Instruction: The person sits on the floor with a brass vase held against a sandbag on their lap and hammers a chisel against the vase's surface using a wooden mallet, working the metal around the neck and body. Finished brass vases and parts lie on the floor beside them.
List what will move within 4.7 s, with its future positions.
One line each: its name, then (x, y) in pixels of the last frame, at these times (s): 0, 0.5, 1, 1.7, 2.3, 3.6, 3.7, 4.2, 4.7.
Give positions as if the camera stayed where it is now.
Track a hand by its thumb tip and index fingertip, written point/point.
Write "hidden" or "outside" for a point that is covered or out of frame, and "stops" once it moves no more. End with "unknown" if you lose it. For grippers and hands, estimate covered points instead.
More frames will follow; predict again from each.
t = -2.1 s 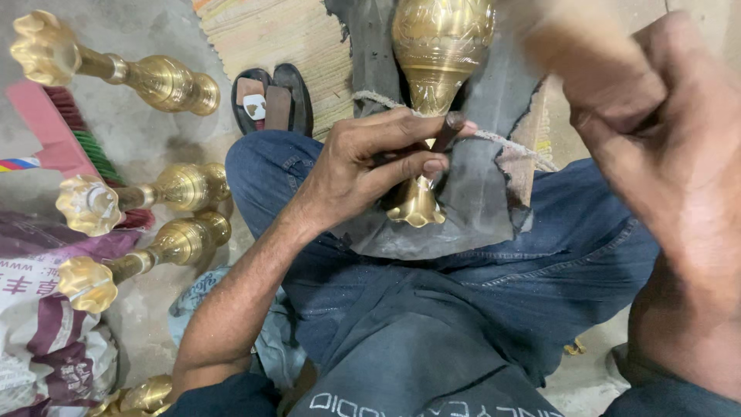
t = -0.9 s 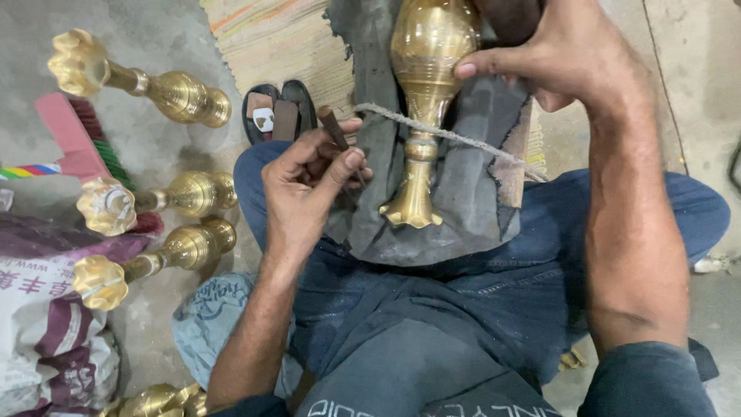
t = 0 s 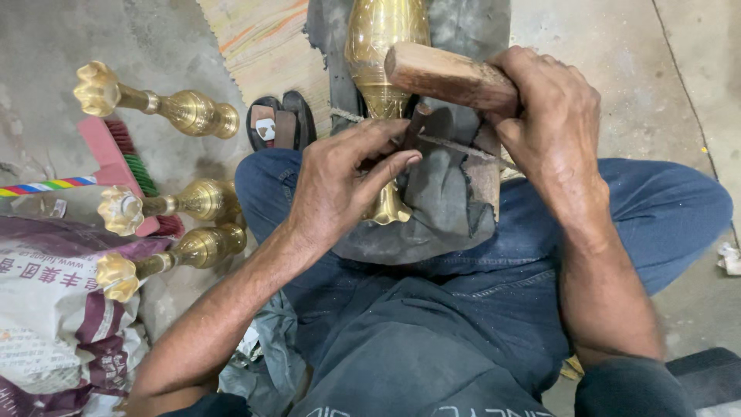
wooden mallet: (469, 81) (515, 59) (480, 101) (487, 99) (480, 104) (493, 105) (579, 56) (493, 116) (495, 112)
metal chisel: (413, 130) (412, 134) (410, 141) (418, 140) (417, 145) (418, 151) (426, 146) (411, 159) (404, 143)
left hand: (414, 166)/(407, 125) (411, 169)/(407, 131) (412, 168)/(410, 131) (416, 168)/(413, 132) (415, 173)/(417, 129) (417, 176)/(419, 139) (415, 178)/(421, 138) (414, 179)/(424, 133) (409, 176)/(410, 135)
right hand: (494, 107)/(496, 75) (490, 99)/(511, 79) (486, 106)/(512, 81) (491, 109)/(515, 89) (486, 104)/(512, 86) (500, 91)/(516, 80) (505, 99)/(523, 85) (515, 82)/(538, 82) (513, 100)/(528, 93)

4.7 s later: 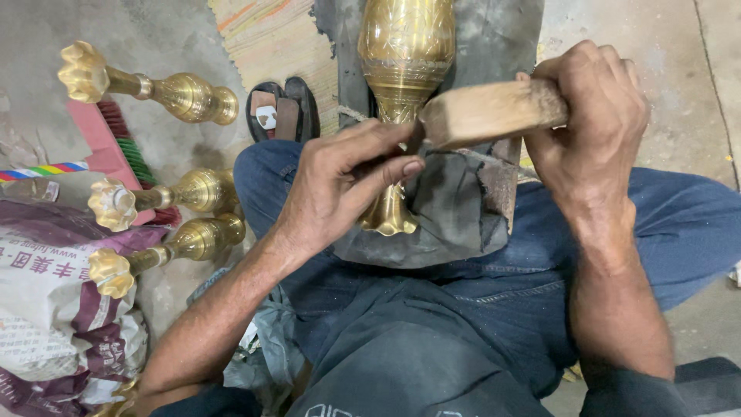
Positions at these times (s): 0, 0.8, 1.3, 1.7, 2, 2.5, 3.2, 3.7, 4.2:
wooden mallet: (509, 109) (571, 55) (498, 109) outside outside (478, 1) (486, 92) (484, 81) (471, 65)
metal chisel: (413, 141) (429, 142) (423, 150) (336, 129) (369, 138) (396, 139) (392, 155) (391, 147) (390, 143)
engraved brass vase: (403, 75) (403, 75) (403, 75) (402, 82) (414, 65) (401, 57) stops
left hand: (416, 176)/(420, 132) (420, 177)/(422, 132) (420, 177)/(422, 143) (358, 145)/(348, 113) (387, 158)/(378, 124) (405, 157)/(392, 123) (399, 166)/(389, 144) (400, 163)/(386, 143) (397, 164)/(384, 138)
right hand: (530, 97)/(547, 90) (516, 97)/(545, 83) (501, 117)/(529, 92) (433, 78)/outside (452, 67)/outside (491, 62)/outside (518, 93)/(521, 68) (523, 91)/(527, 62) (520, 90)/(525, 57)

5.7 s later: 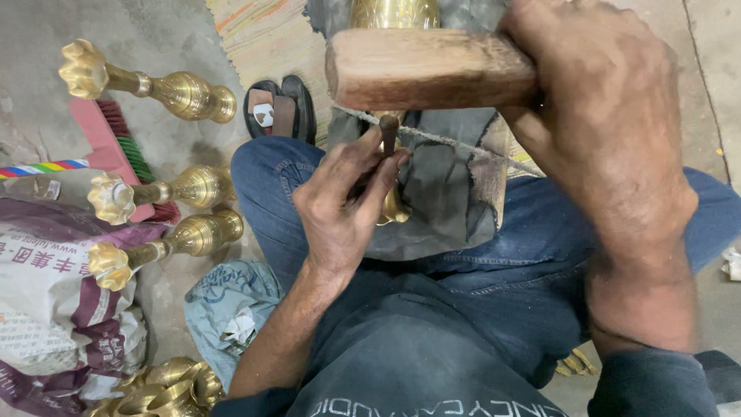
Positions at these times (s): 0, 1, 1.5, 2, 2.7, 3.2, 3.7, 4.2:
wooden mallet: (463, 70) (477, 85) (451, 71) (441, 61) (462, 82) (461, 80) (494, 32) (465, 84)
metal chisel: (388, 137) (383, 146) (385, 136) (388, 134) (392, 140) (392, 140) (399, 130) (404, 136)
left hand: (392, 162)/(376, 135) (394, 161)/(373, 134) (398, 162)/(376, 132) (399, 161)/(381, 131) (403, 161)/(383, 130) (406, 161)/(389, 126) (407, 162)/(392, 128) (412, 160)/(397, 126)
right hand: (517, 91)/(529, 55) (514, 82)/(512, 60) (495, 95)/(497, 48) (473, 98)/(485, 48) (493, 89)/(501, 46) (487, 81)/(493, 40) (495, 92)/(508, 52) (488, 98)/(509, 59)

